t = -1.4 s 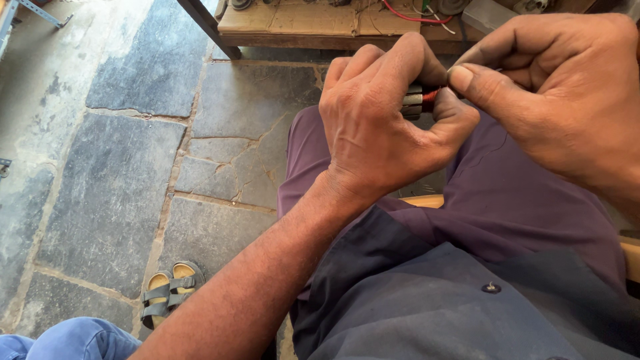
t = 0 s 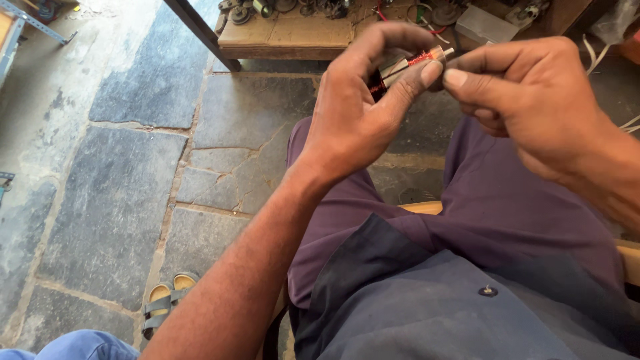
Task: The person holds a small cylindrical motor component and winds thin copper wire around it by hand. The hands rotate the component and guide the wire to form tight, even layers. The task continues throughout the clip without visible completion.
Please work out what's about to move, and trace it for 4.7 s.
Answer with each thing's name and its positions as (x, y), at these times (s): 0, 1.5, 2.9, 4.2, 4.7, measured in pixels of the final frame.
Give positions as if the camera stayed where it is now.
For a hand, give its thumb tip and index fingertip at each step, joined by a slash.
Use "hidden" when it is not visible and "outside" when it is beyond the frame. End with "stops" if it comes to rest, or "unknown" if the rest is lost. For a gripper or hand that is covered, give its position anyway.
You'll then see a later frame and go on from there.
copper-wound motor armature: (405, 70) (426, 68) (422, 66) (436, 47) (419, 43)
thin copper wire: (444, 68) (465, 42) (461, 46) (468, 35) (468, 28)
left hand: (436, 70)/(425, 48) (397, 26)/(452, 44) (392, 31)/(444, 48) (434, 36)/(442, 24) (450, 44)/(432, 21)
right hand: (450, 81)/(433, 78) (474, 46)/(459, 45) (479, 47)/(466, 37) (487, 36)/(463, 24) (489, 41)/(490, 54)

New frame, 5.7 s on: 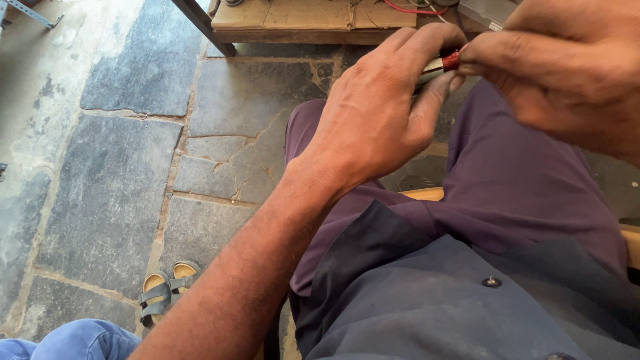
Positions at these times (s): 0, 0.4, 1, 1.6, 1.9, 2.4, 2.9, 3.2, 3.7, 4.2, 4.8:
copper-wound motor armature: (438, 66) (438, 75) (440, 74) (427, 79) (426, 83) (432, 65) (426, 43) (414, 35) (420, 72) (411, 91) (420, 116)
thin copper wire: (468, 39) (467, 52) (466, 52) (461, 63) (456, 69) (466, 38) (456, 44) (450, 48) (454, 62) hidden hidden
left hand: (453, 79)/(458, 37) (457, 91)/(449, 59) (456, 93)/(441, 62) (451, 87)/(433, 72) (442, 92)/(431, 78) (459, 80)/(452, 46) (461, 51)/(458, 19) (440, 44)/(431, 7) (449, 87)/(439, 54) (434, 99)/(418, 74) (436, 132)/(428, 98)
right hand: (466, 60)/(469, 49) (487, 31)/(488, 32) (480, 32)/(482, 31) (472, 40)/(475, 35) (466, 46)/(475, 41) (477, 26)/(475, 24) (470, 43)/(462, 38) (461, 61)/(454, 47) (460, 65)/(467, 50) (447, 96)/(444, 67) (455, 121)/(445, 119)

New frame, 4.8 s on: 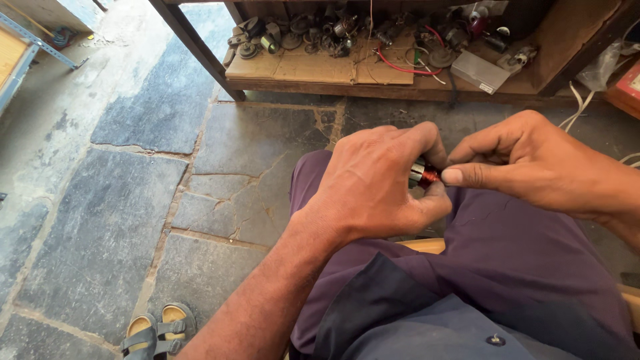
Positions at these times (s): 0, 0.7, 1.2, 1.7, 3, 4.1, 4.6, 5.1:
copper-wound motor armature: (422, 175) (421, 167) (434, 174) (436, 174) (428, 137) (414, 142) (426, 146) (428, 147)
thin copper wire: hidden hidden hidden hidden hidden (441, 145) (453, 130) (457, 127)
left hand: (436, 191)/(429, 160) (438, 177)/(425, 160) (448, 193)/(418, 179) (451, 187)/(421, 173) (451, 148)/(438, 97) (429, 157)/(416, 135) (447, 164)/(436, 139) (451, 164)/(438, 140)
right hand: (453, 177)/(444, 173) (453, 164)/(437, 160) (461, 169)/(454, 166) (454, 169)/(448, 167) (450, 121)/(446, 122) (446, 148)/(449, 137) (457, 120)/(463, 114) (467, 108)/(474, 102)

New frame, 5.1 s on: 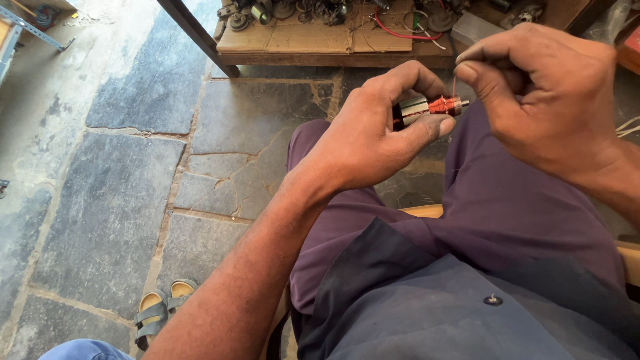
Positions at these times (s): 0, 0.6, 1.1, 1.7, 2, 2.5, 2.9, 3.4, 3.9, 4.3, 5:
copper-wound motor armature: (424, 109) (432, 111) (432, 105) (436, 114) (430, 102) (409, 78) (398, 79) (416, 99) (412, 99) (409, 75) (402, 76)
thin copper wire: (454, 86) (463, 84) (479, 79) (466, 89) (456, 89) (443, 89) (433, 89) (456, 85) (440, 85) stops
left hand: (448, 125)/(435, 102) (458, 130)/(443, 107) (464, 118)/(445, 99) (465, 132)/(454, 109) (460, 125)/(446, 90) (442, 94)/(428, 52) (429, 93)/(402, 56) (442, 119)/(430, 87) (440, 122)/(430, 94) (438, 97)/(423, 60) (428, 89)/(419, 53)
right hand: (464, 64)/(472, 57) (477, 61)/(490, 61) (500, 55)/(503, 57) (469, 64)/(479, 58) (462, 77)/(464, 75) (443, 94)/(431, 87) (439, 108)/(429, 95) (468, 66)/(470, 66) (451, 82)/(450, 76) (448, 85)/(436, 85) (448, 100)/(451, 92)

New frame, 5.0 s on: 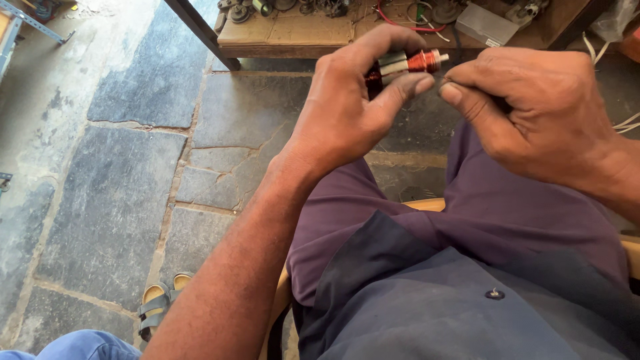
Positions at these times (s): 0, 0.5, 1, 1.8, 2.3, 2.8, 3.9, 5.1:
copper-wound motor armature: (402, 66) (410, 74) (429, 13) (422, 9) (423, 59) (424, 94) (425, 104) (398, 80)
thin copper wire: (440, 76) (444, 59) (449, 49) (459, 33) (458, 69) (454, 79) (445, 93) (428, 95)
left hand: (428, 79)/(420, 41) (439, 93)/(436, 61) (453, 30)/(448, 22) (449, 17)/(438, 11) (444, 73)/(445, 39) (443, 106)/(441, 81) (444, 119)/(426, 96) (411, 59)/(415, 60)
right hand: (449, 90)/(452, 81) (460, 50)/(460, 47) (469, 19)/(462, 32) (471, 43)/(458, 40) (469, 68)/(468, 60) (466, 65)/(466, 59) (457, 79)/(464, 73) (438, 114)/(435, 102)

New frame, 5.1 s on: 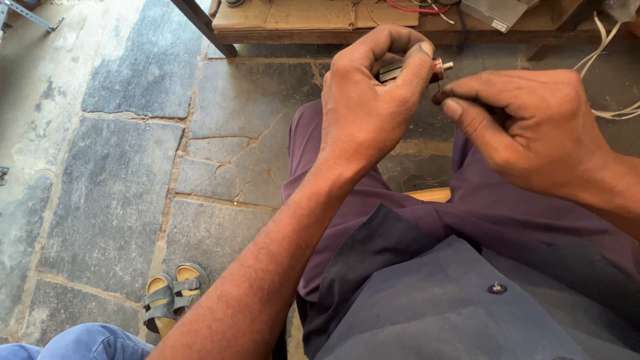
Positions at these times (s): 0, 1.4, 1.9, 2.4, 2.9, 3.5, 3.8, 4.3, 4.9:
copper-wound motor armature: (408, 72) (431, 87) (423, 85) (416, 74) (415, 69) (426, 79) (434, 89) (432, 93) (433, 96)
thin copper wire: (440, 88) (467, 146) (464, 148) (475, 148) (469, 127) (467, 116) (484, 109) (486, 148) (488, 147)
left hand: (424, 49)/(426, 50) (467, 88)/(458, 59) (467, 86)/(444, 71) (453, 76)/(445, 56) (447, 60)/(447, 42) (458, 69)/(446, 54) (469, 90)/(457, 73) (463, 107)/(438, 81) (467, 108)/(440, 79)
right hand: (450, 109)/(447, 95) (474, 71)/(470, 69) (470, 80)/(463, 79) (459, 88)/(449, 79) (472, 88)/(467, 75) (478, 86)/(474, 73) (483, 69)/(482, 61) (475, 70)/(478, 60) (474, 71)/(479, 61)

